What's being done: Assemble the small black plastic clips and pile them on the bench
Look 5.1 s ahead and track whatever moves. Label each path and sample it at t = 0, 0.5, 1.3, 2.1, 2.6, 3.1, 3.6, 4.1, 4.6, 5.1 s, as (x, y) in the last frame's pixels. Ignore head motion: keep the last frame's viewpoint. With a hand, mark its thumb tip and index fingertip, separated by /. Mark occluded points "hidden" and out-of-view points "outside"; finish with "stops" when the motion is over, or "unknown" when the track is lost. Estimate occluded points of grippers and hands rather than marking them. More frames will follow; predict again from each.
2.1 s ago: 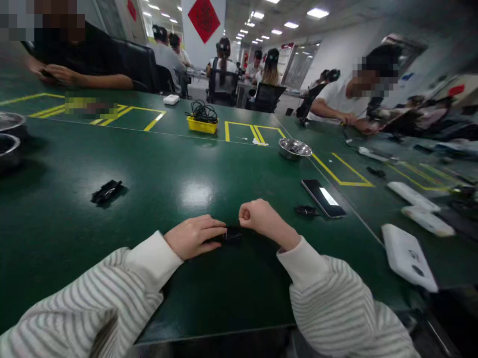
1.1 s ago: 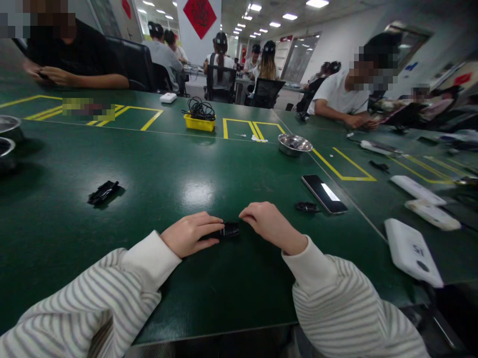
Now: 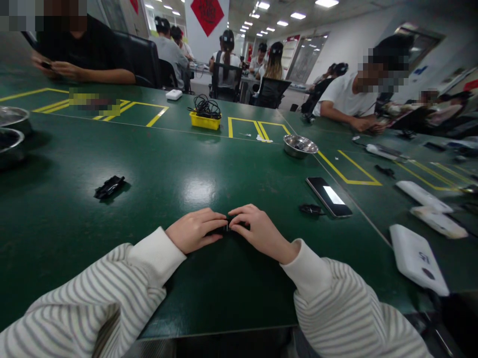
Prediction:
black plastic clip: (228, 226) (228, 226) (225, 222) (120, 203) (114, 194) hidden hidden hidden hidden hidden
black plastic clip: (311, 210) (311, 210) (311, 210) (311, 210) (311, 210) (302, 208) (226, 214) (229, 209) (217, 215) (225, 233)
small metal pin: hidden hidden hidden hidden hidden hidden hidden hidden (235, 211) (235, 197)
left hand: (221, 235)/(228, 225) (221, 235)/(227, 226) (216, 228)/(222, 220) (117, 210)/(119, 197) (120, 202)/(116, 187) (186, 226)/(193, 218) (227, 225)/(230, 211) (221, 212)/(223, 196) (216, 219)/(219, 210) (218, 240)/(230, 225)
right hand: (234, 226)/(230, 229) (232, 227)/(229, 229) (231, 228)/(224, 222) (128, 203)/(119, 199) (231, 204)/(226, 202) (308, 196)/(301, 198) (231, 204)/(228, 209) (226, 220)/(223, 206) (244, 199)/(242, 193) (238, 207)/(234, 202)

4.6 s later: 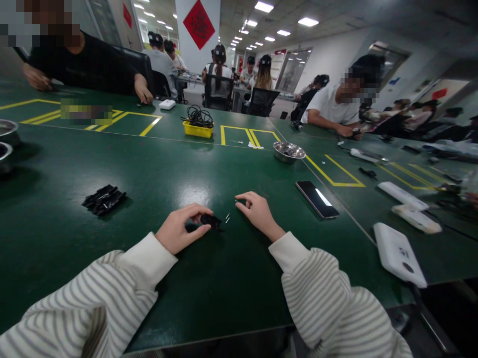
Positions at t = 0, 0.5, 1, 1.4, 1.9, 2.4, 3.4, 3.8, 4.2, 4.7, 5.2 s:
black plastic clip: (210, 221) (218, 238) (217, 236) stops
small metal pin: (227, 217) (227, 203) (222, 202) stops
left hand: (209, 225)/(212, 216) (212, 246)/(223, 231) (212, 242)/(221, 227) (215, 246)/(222, 229) (214, 245)/(221, 229) (214, 243)/(222, 233) stops
right hand: (237, 204)/(235, 199) (230, 213)/(227, 208) (249, 218)/(247, 221) (225, 235)/(222, 235) (221, 237)/(219, 238) (219, 237)/(218, 239) (249, 233)/(248, 236) (225, 234)/(225, 236) (221, 237)/(222, 238) (222, 236)/(222, 238) (221, 233)/(219, 234)

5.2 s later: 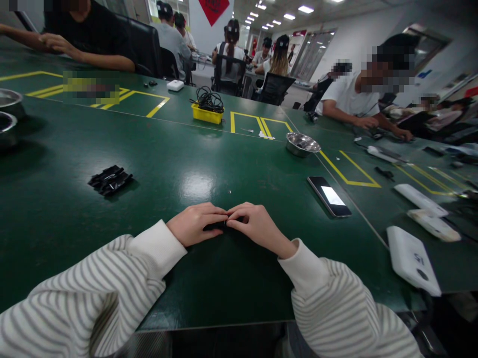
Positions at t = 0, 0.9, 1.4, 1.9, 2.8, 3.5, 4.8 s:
small metal pin: (231, 192) (231, 192) (229, 191) (230, 211) hidden hidden hidden
left hand: (221, 230)/(231, 220) (221, 230)/(229, 222) (221, 229)/(228, 222) (220, 229)/(227, 220) (221, 228)/(227, 220) (219, 225)/(225, 217) (146, 179)/(112, 163)
right hand: (229, 223)/(226, 224) (229, 224)/(229, 224) (230, 191)/(230, 192) (237, 216)/(235, 219) (232, 221)/(231, 224) (233, 225)/(226, 220) (192, 206)/(183, 191)

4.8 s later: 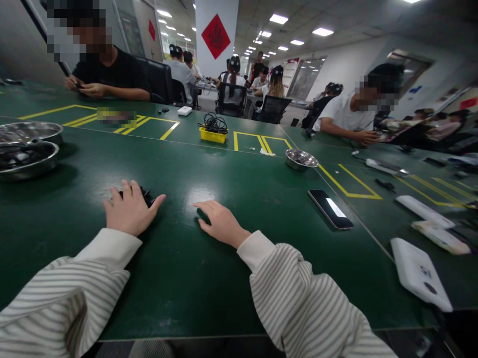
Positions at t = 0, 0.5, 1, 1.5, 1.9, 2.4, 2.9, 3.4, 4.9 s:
black plastic clip: hidden hidden (223, 210) (233, 215) (238, 215) (231, 215) (229, 237) stops
left hand: (161, 196)/(133, 182) (152, 190)/(156, 176) (228, 223)/(229, 207) (231, 218)/(233, 203) (238, 217)/(244, 204) (229, 219)/(232, 205) (227, 240)/(234, 230) (227, 244)/(235, 230) (226, 244)/(236, 226)
right hand: (201, 220)/(193, 206) (228, 225)/(221, 213) (237, 225)/(237, 209) (241, 227)/(239, 217) (239, 227)/(239, 219) (245, 219)/(241, 214) (250, 227)/(249, 227) (255, 236)/(253, 237) (235, 238)/(233, 239)

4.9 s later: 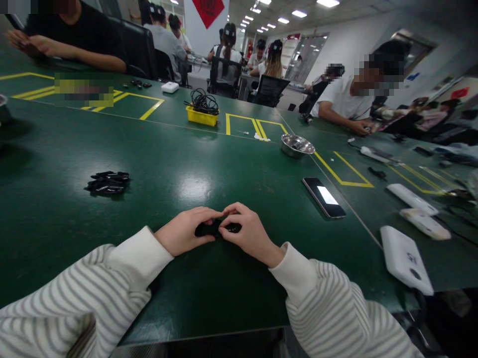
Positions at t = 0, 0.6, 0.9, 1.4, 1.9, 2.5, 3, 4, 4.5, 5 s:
small metal pin: (229, 208) (229, 208) (229, 208) (225, 205) (231, 206) (225, 226) (223, 227) (224, 227) hidden hidden
left hand: (213, 237)/(224, 217) (215, 236)/(227, 226) (215, 236)/(227, 227) (216, 238)/(228, 229) (216, 238)/(227, 228) (216, 235)/(225, 225) stops
right hand: (223, 230)/(221, 231) (222, 230)/(222, 231) (237, 210)/(235, 211) (233, 206)/(233, 207) (236, 206)/(235, 209) (231, 227)/(228, 227) (228, 230)/(226, 232) (229, 223)/(229, 225) (236, 214)/(235, 216) (240, 216)/(239, 217)

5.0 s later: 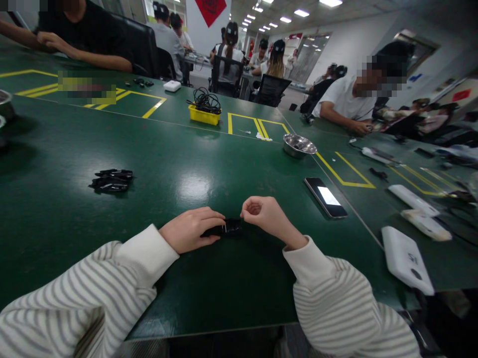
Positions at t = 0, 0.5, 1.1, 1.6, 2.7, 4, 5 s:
black plastic clip: (226, 227) (226, 223) (227, 222) (237, 218) (308, 196) stops
black plastic clip: hidden hidden hidden hidden (113, 187) (229, 207) (220, 200)
left hand: (217, 234)/(227, 226) (217, 233)/(225, 224) (217, 231)/(224, 224) (226, 227)/(232, 219) (176, 199)/(180, 176) (218, 212)/(228, 199) (229, 206)/(231, 193)
right hand: (243, 215)/(242, 216) (233, 226)/(231, 228) (230, 230)/(229, 227) (240, 227)/(237, 223) (304, 199)/(309, 195) (231, 217)/(230, 201) (243, 200)/(238, 191)

